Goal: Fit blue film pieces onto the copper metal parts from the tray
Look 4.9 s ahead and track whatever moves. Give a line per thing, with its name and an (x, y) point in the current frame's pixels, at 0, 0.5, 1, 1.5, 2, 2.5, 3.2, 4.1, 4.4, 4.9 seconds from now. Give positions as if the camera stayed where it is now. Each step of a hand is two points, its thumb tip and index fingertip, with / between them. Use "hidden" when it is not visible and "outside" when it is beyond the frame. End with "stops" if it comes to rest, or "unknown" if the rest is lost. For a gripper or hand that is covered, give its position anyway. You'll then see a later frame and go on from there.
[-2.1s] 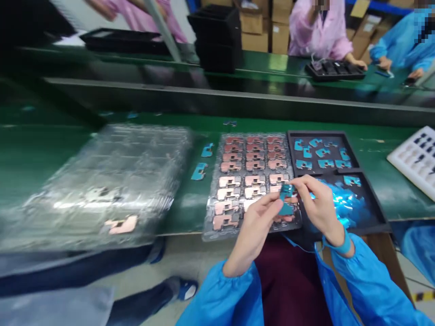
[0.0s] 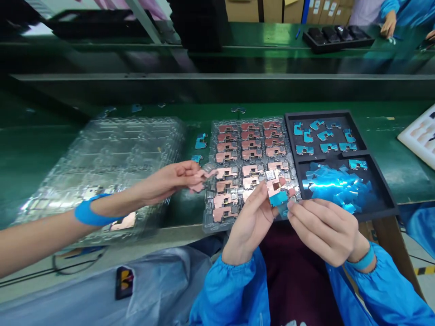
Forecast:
copper metal part: (279, 193) (275, 184) (279, 180) (284, 191) (290, 198) (284, 185) (282, 188) stops
blue film piece: (279, 198) (302, 223) hidden hidden hidden hidden hidden hidden hidden hidden
copper metal part: (238, 110) (238, 110) (238, 110) (238, 110) (238, 110) (238, 110) (238, 110) (238, 110) (261, 114) (320, 126)
left hand: (271, 181)/(278, 181) (266, 179)/(273, 174) (270, 177)/(273, 176) (285, 184)/(284, 189) (286, 199)/(287, 194) (278, 183)/(282, 176) (277, 183)/(278, 181) unknown
right hand: (298, 224)/(287, 223) (310, 229)/(304, 235) (344, 182)/(343, 173) (290, 197)/(293, 204) (294, 199)/(295, 199) (290, 180)/(288, 174) (291, 182)/(288, 179) (325, 198)/(315, 192) (341, 195)/(331, 189) (330, 159)/(333, 145)

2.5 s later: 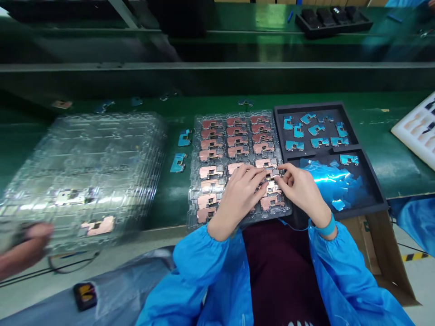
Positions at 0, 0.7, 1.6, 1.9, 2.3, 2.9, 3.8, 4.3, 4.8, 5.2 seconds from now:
clear plastic tray: (88, 172) (88, 172) (88, 172) (88, 172) (88, 172) (88, 172) (88, 172) (74, 178) (54, 176) (129, 180)
copper metal part: (98, 226) (98, 226) (98, 226) (98, 226) (98, 226) (98, 226) (98, 226) (78, 226) (78, 218) (198, 209)
copper metal part: (72, 196) (72, 196) (72, 196) (72, 196) (72, 196) (72, 196) (72, 196) (59, 193) (48, 184) (156, 180)
copper metal part: (245, 103) (245, 103) (245, 103) (264, 104) (297, 104) (290, 183) (152, 237) (94, 203) (83, 196) (146, 195)
blue film piece: hidden hidden hidden hidden (306, 118) (301, 174) (212, 203) (105, 196) (104, 187) (211, 174)
right hand: (278, 178)/(276, 172) (279, 180)/(276, 176) (312, 198)/(301, 192) (328, 194)/(318, 188) (317, 157)/(322, 140) (305, 178)/(310, 170) (195, 216)/(213, 209) (52, 213)/(105, 202) (59, 202)/(100, 198) (178, 187)/(209, 187)

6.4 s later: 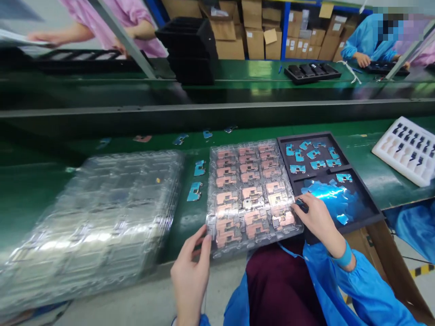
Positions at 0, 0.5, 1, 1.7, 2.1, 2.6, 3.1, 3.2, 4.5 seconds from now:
copper metal part: (256, 216) (249, 206) (242, 194) (281, 198) (282, 194) (277, 188) stops
copper metal part: (300, 204) (306, 208) (311, 211) (325, 205) (325, 207) (327, 207) (325, 208) (324, 208) (320, 207)
blue film piece: (300, 204) (306, 208) (311, 211) (325, 204) (325, 206) (326, 206) (324, 206) (323, 206) (320, 206)
left hand: (209, 237)/(205, 228) (250, 210)/(255, 199) (240, 187)/(243, 189) (284, 200)/(285, 200) (279, 193)/(278, 194) (275, 194)/(276, 190) (284, 221)/(285, 213) (284, 220)/(285, 213) (276, 202)/(277, 199)
right hand: (294, 204)/(295, 207) (295, 207)/(294, 204) (301, 210)/(299, 207) (319, 205)/(318, 203) (320, 206)/(318, 204) (322, 205)/(319, 204) (320, 206)/(316, 205) (320, 207)/(316, 205) (317, 209)/(313, 203)

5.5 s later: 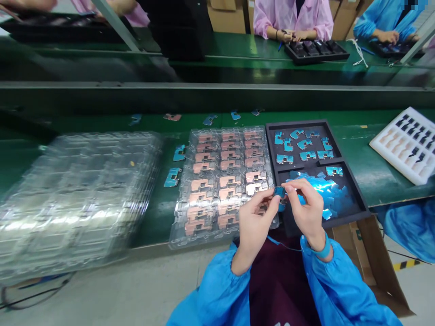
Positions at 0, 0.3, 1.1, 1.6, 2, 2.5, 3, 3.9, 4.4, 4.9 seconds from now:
copper metal part: (279, 195) (278, 194) (274, 203) (267, 191) (259, 195) (256, 197) (260, 194) (255, 188) stops
blue film piece: (279, 193) (278, 193) (274, 208) (273, 202) hidden hidden hidden hidden hidden hidden
copper metal part: (258, 111) (258, 111) (258, 111) (258, 111) (258, 111) (258, 111) (258, 111) (283, 109) (244, 152) (242, 187)
blue film piece: hidden hidden hidden hidden hidden hidden hidden (284, 110) (243, 151) (242, 186)
left hand: (280, 196)/(277, 193) (277, 199)/(277, 193) (269, 198)/(271, 196) (262, 187)/(267, 186) (257, 190)/(257, 193) (259, 195)/(262, 198) (255, 195)/(255, 196) (266, 115)/(270, 115) (245, 143)/(245, 148) (243, 183)/(240, 183)
right hand: (288, 188)/(282, 188) (289, 191)/(280, 187) (281, 215)/(273, 214) (291, 227)/(283, 233) (321, 189)/(323, 178) (303, 194)/(303, 181) (319, 191)/(315, 177) (280, 111)/(287, 107) (243, 153)/(241, 132) (241, 175)/(244, 178)

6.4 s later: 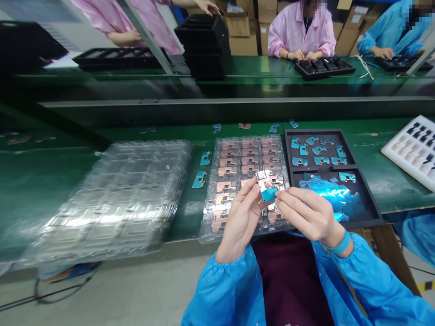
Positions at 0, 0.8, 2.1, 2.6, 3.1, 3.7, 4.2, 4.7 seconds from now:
copper metal part: (267, 186) (272, 193) (276, 206) (276, 201) stops
left hand: (262, 184)/(262, 178) (274, 186)/(272, 191) (273, 223)/(280, 221) (269, 220)/(280, 217) (269, 224)/(277, 220) (268, 219)/(273, 214) (269, 221)/(274, 215) (266, 212)/(271, 208)
right hand: (281, 209)/(276, 208) (320, 190)/(320, 179) (345, 182)/(340, 176) (307, 173)/(302, 173) (277, 203)/(278, 205) (283, 218)/(283, 215) (284, 214)/(283, 212) (283, 213)/(282, 213)

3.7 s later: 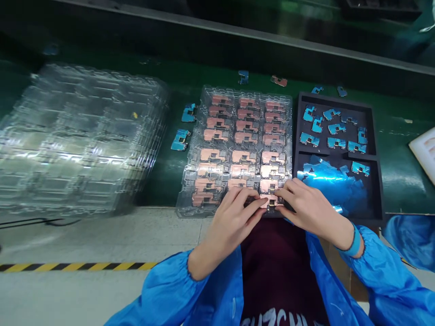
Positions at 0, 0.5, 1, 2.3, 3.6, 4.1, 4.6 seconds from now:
metal part with blue film: (317, 90) (317, 90) (317, 90) (317, 90) (357, 115) (341, 176) (354, 169)
metal part with blue film: (342, 91) (342, 91) (342, 91) (342, 91) (391, 166) (360, 184) (371, 185)
left hand: (260, 205)/(267, 200) (261, 207)/(268, 201) (259, 196)/(266, 192) (278, 115)/(278, 118) (338, 122)/(340, 112) (318, 179)/(323, 171) (332, 171)/(333, 168)
right hand: (278, 205)/(278, 202) (279, 200)/(279, 198) (278, 199)/(278, 198) (383, 97)/(383, 95) (374, 179)/(379, 172) (349, 192)/(355, 184) (356, 190)/(361, 182)

